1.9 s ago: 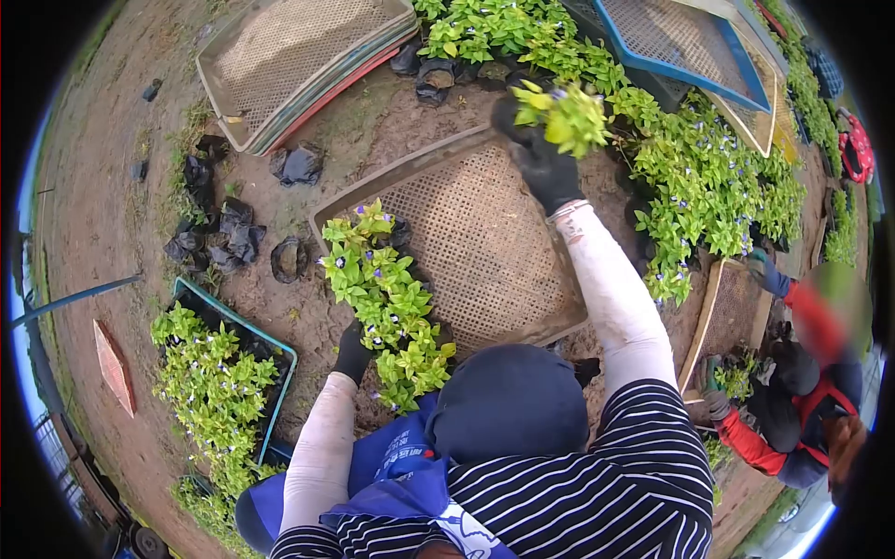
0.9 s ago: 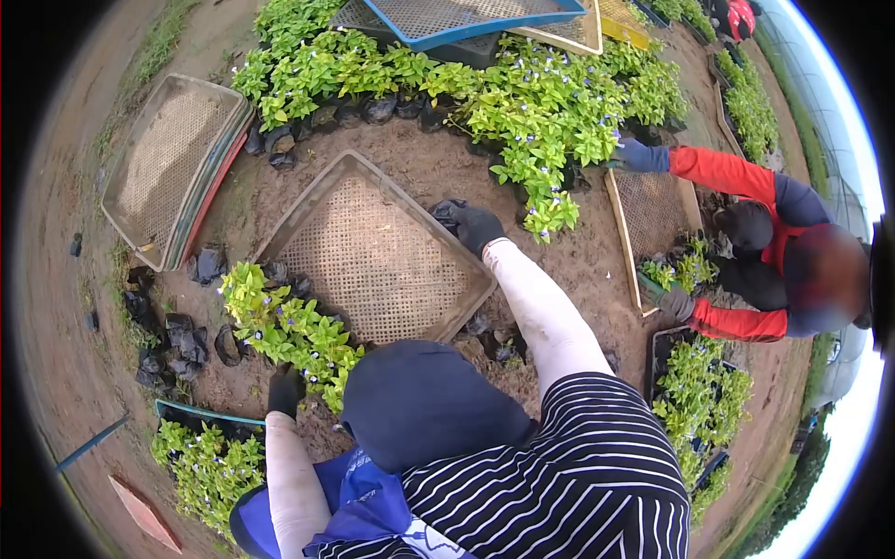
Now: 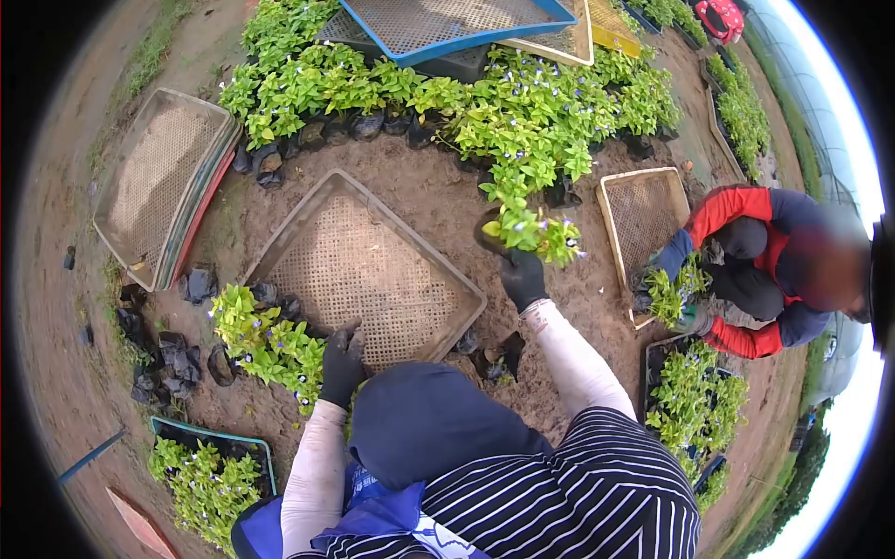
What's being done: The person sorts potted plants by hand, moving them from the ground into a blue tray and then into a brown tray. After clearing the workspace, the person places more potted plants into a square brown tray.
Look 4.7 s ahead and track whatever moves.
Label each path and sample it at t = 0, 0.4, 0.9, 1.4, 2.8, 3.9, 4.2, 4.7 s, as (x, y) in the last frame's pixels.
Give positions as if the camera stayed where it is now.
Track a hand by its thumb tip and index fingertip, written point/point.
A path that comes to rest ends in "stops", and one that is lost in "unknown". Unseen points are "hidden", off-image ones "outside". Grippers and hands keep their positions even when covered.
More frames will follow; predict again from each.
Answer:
purple-flowered potted plant: (529, 235) (405, 350) (403, 360) hidden hidden hidden hidden hidden
leafy potted plant: (510, 186) (510, 186) (513, 180) (380, 337) (363, 339) hidden hidden hidden
small leafy potted plant: hidden hidden hidden hidden hidden (504, 124) (500, 128) (309, 266)
left hand: (360, 335)/(360, 323) (396, 362)/(401, 351) (393, 361)/(393, 349) (363, 333)/(364, 321) (351, 319)/(353, 309) (335, 299)/(332, 283) (335, 298)/(332, 285) (297, 269)/(304, 263)
right hand: (498, 259)/(502, 259) (442, 330)/(437, 322) (499, 198)/(505, 191) (396, 338)/(391, 335) (468, 156)/(466, 130) (501, 166)/(511, 134) (483, 142)/(493, 142) (334, 279)/(333, 275)

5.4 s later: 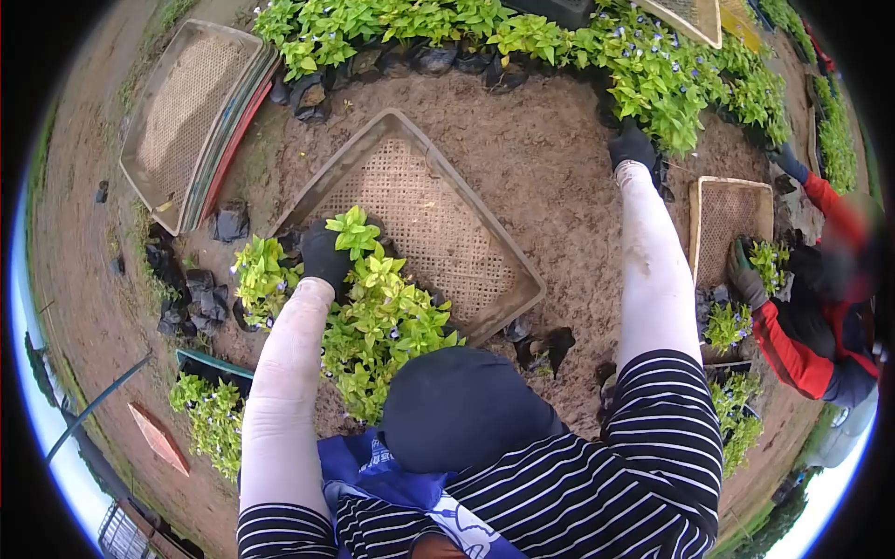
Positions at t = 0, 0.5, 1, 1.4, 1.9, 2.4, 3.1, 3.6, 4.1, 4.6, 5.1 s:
bunch of leafy potted plants: (632, 109) (386, 110) (317, 201) hidden hidden hidden hidden hidden hidden hidden hidden
sparse potted plant: hidden hidden hidden hidden (634, 104) (298, 191) stops
black pot of soil: hidden hidden hidden hidden hidden hidden (525, 143) (561, 215) (591, 291) stops
leafy potted plant: hidden hidden hidden hidden (530, 42) (530, 42) (530, 42) (538, 45) (469, 264) (479, 284) (479, 284)
left hand: (355, 238)/(349, 235) (355, 249)/(350, 246) (381, 202)/(385, 176) (347, 216)/(344, 194) (346, 230)/(341, 203) (341, 235)/(340, 225) (336, 213)/(339, 215) (336, 211)/(341, 212) (335, 209)/(340, 209) (343, 212)/(345, 210) (334, 213)/(340, 210)
right hand: (618, 134)/(624, 122) (401, 165)/(391, 155) (615, 151)/(624, 135) (643, 155)/(648, 147) (621, 124)/(628, 128) (325, 208)/(312, 203) (549, 148)/(543, 143) (536, 69)/(541, 57) (483, 274)/(478, 256) (389, 138)/(390, 137) (592, 93)/(588, 64)

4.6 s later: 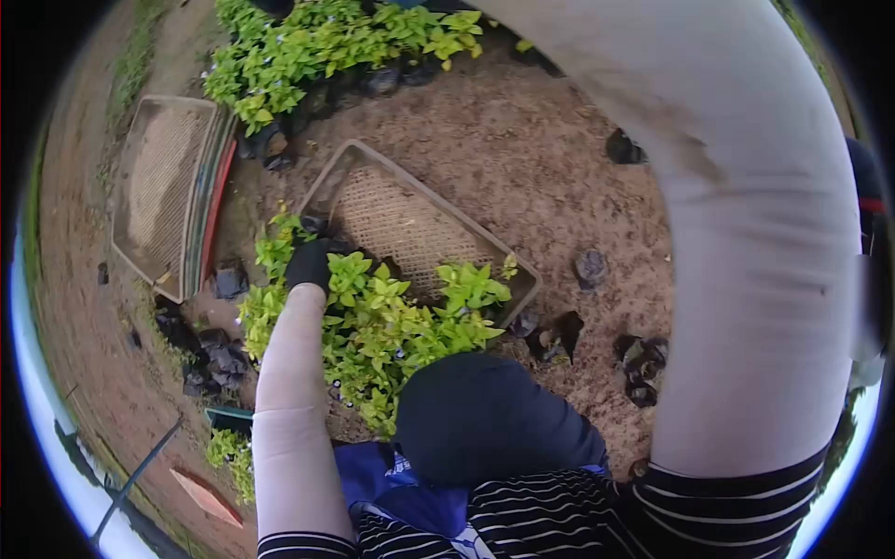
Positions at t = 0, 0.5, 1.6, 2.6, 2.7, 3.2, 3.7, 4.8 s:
purple-flowered potted plant: (540, 27) (538, 30) (398, 283) (398, 283) (398, 283) hidden hidden hidden
yellow-green potted plant: (454, 38) (454, 38) (460, 38) (432, 242) (432, 242) (432, 242) hidden hidden
yellow-green potted plant: hidden hidden hidden (348, 54) (350, 54) (338, 157) (384, 229) (384, 229)
small leafy potted plant: hidden hidden hidden hidden (367, 23) (367, 23) (375, 26) (378, 189)
right hand: (341, 176)/(345, 173) (543, 73)/(531, 46) (443, 77)/(429, 57) (384, 101)/(359, 78) (371, 95)/(350, 70) (368, 194)/(353, 196) (392, 70)/(374, 51) (321, 118)/(318, 109)

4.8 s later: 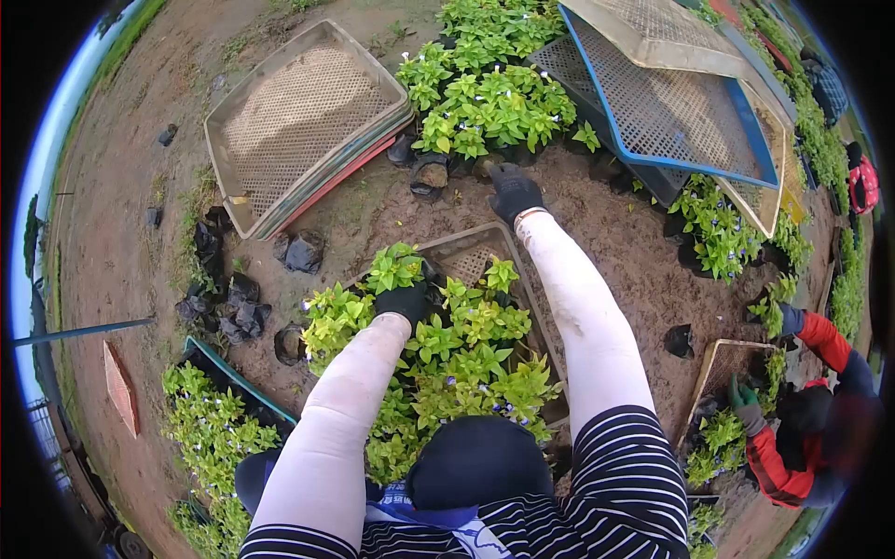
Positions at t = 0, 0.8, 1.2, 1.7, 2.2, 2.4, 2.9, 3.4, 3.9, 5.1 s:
brown mesh tray: (454, 333) (454, 333) (454, 333) (454, 333) (454, 333) (454, 333) (454, 333) (454, 333) (454, 333) (492, 366)
sparse potted plant: (396, 268) (396, 268) (396, 268) (396, 268) (396, 268) (396, 268) (396, 268) (392, 249) (400, 273) hidden
black pot of soil: (485, 168) (321, 273) (321, 273) (321, 273) (321, 273) (321, 273) hidden hidden hidden hidden
small flowering potted plant: (471, 143) (452, 140) (482, 256) (480, 249) (480, 249) (480, 249) (480, 249) (480, 249) hidden hidden
pair of flowering potted plants: hidden hidden hidden (520, 130) (491, 172) (482, 196) (532, 169) (596, 272) (606, 247) (561, 297)
left hand: (428, 300)/(422, 291) (427, 294)/(424, 286) (425, 296)/(422, 289) (429, 301)/(425, 285) (432, 303)/(427, 285) (428, 305)/(427, 287) (431, 299)/(424, 273) (437, 272)/(431, 267) (481, 291)/(490, 280) (361, 323)/(356, 313)
right hand: (491, 188)/(492, 177) (457, 164)/(460, 160) (478, 268)/(473, 259) (511, 163)/(511, 148) (521, 207)/(520, 199) (520, 199)/(513, 192) (533, 203)/(534, 196) (568, 292)/(574, 287) (565, 278)/(569, 270) (589, 392)/(598, 382)

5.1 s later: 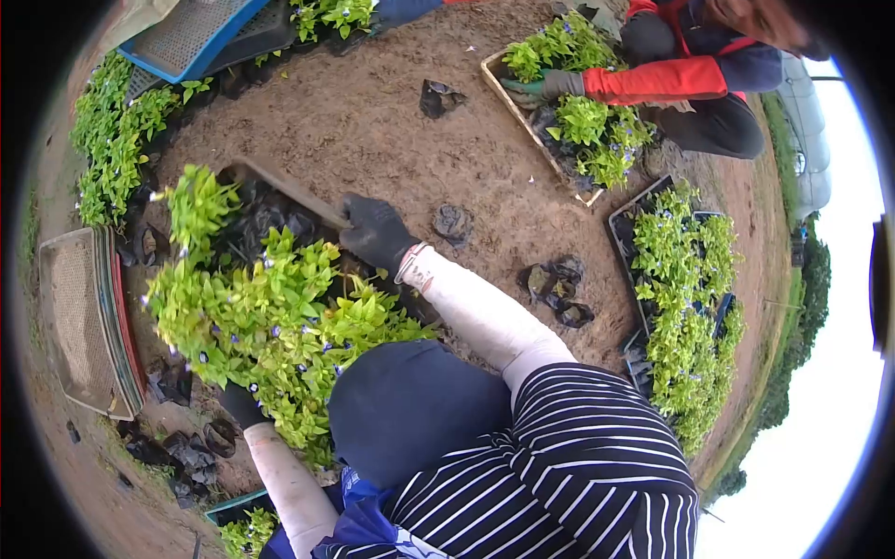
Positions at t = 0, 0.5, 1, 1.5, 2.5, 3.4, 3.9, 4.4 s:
brown mesh tray: (287, 300) (549, 297) (479, 273) (479, 273) hidden hidden hidden hidden
left hand: (232, 373)/(226, 370) (487, 262)/(483, 260) (211, 371)/(211, 364) (226, 398)/(236, 402) (98, 310)/(85, 309) (93, 312)/(81, 309) (119, 404)/(122, 408) (141, 408)/(140, 401)
right hand: (348, 232)/(348, 216) (606, 329)/(613, 319) (538, 166)/(540, 147) (343, 183)/(335, 173) (271, 207)/(276, 192) (80, 243)/(71, 231) (89, 243)/(87, 240) unknown

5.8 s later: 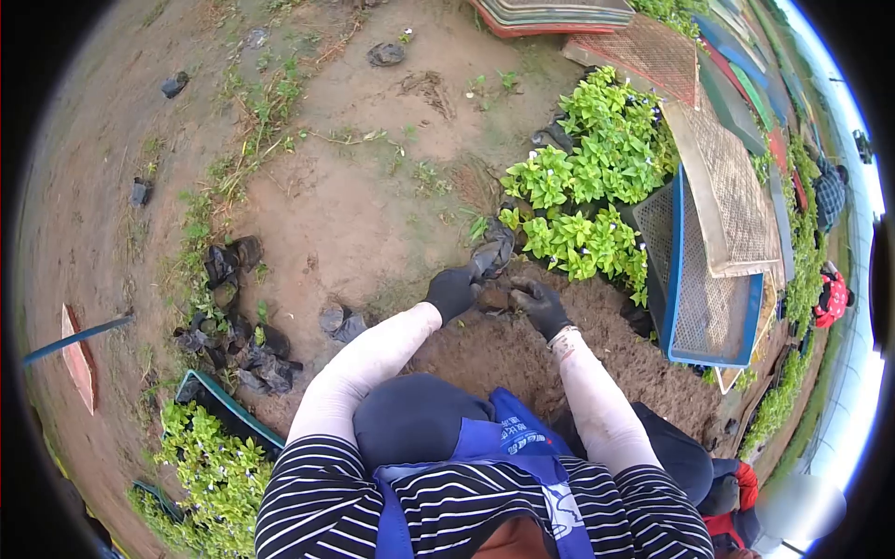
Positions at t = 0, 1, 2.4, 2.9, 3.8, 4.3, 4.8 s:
black mesh tray: (660, 259) (660, 259) (660, 259) (694, 262) (831, 176) (393, 222) (392, 261)
crumpled black pot: (489, 256) (241, 130) stops
open black pot of soil: (494, 296) (276, 159) stops
black pot with seedling: (509, 221) (490, 252) (380, 219) (388, 216) (282, 213) hidden hidden
left hand: (483, 289)/(472, 272) (317, 302)/(297, 275) (411, 265)/(389, 240) (387, 225)/(375, 224) (399, 208)/(402, 192) (290, 285)/(290, 281) (290, 324)/(294, 321)
right hand: (518, 294)/(515, 281) (497, 273)/(500, 271) (582, 282)/(572, 278) (665, 322)/(646, 314) (725, 191)/(739, 170) (426, 335)/(415, 323) (540, 281)/(550, 252)

